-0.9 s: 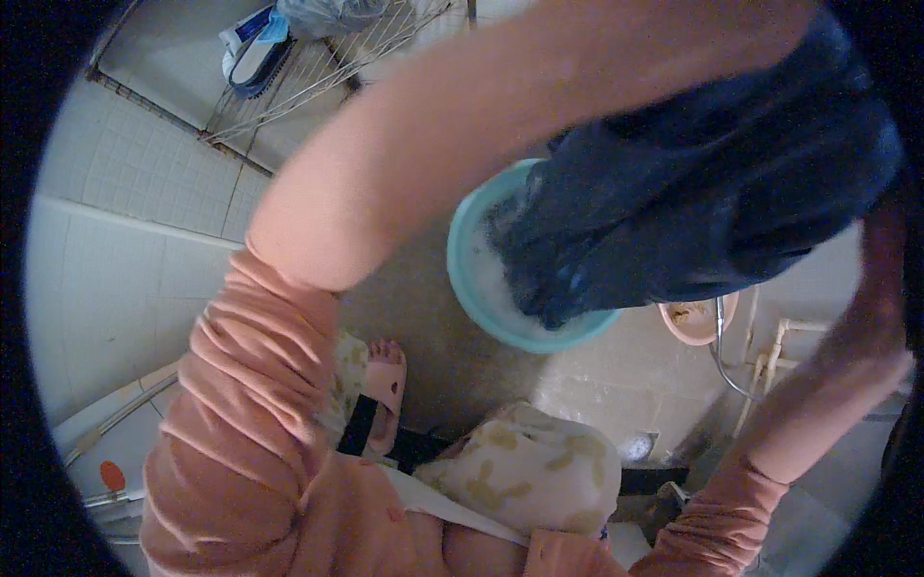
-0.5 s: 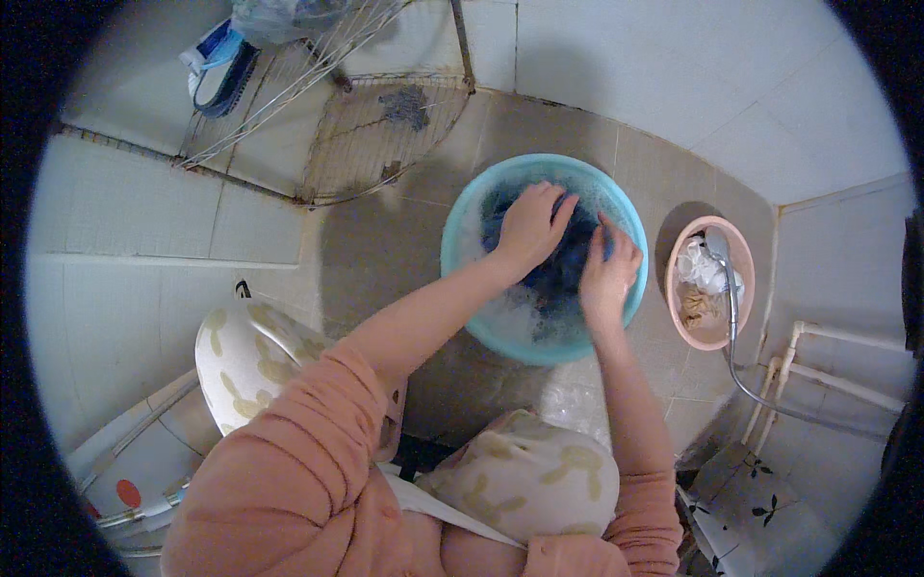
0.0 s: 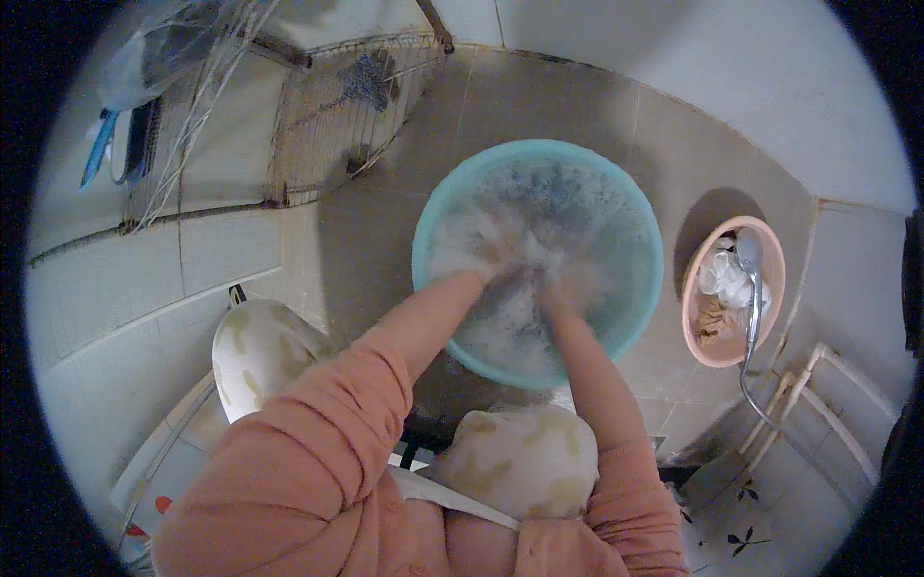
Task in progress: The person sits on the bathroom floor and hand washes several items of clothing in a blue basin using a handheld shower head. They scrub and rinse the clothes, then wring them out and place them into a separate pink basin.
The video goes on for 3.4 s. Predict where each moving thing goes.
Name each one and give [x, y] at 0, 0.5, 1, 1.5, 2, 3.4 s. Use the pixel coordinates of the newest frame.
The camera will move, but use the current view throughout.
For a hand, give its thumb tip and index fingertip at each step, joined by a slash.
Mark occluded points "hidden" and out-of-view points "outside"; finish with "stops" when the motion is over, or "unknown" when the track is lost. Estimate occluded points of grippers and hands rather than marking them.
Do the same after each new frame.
blue denim garment: [525, 267] [535, 286] [536, 288] [529, 281] [537, 272] [529, 265]
left hand: [524, 250]/[523, 216] [535, 234]/[527, 213] [479, 312]/[491, 287] [472, 306]/[461, 280] [489, 270]/[485, 221] [524, 221]/[548, 219]
right hand: [529, 268]/[557, 235] [553, 233]/[570, 212] [582, 343]/[583, 329] [548, 338]/[566, 319] [583, 297]/[613, 287] [558, 322]/[560, 278]

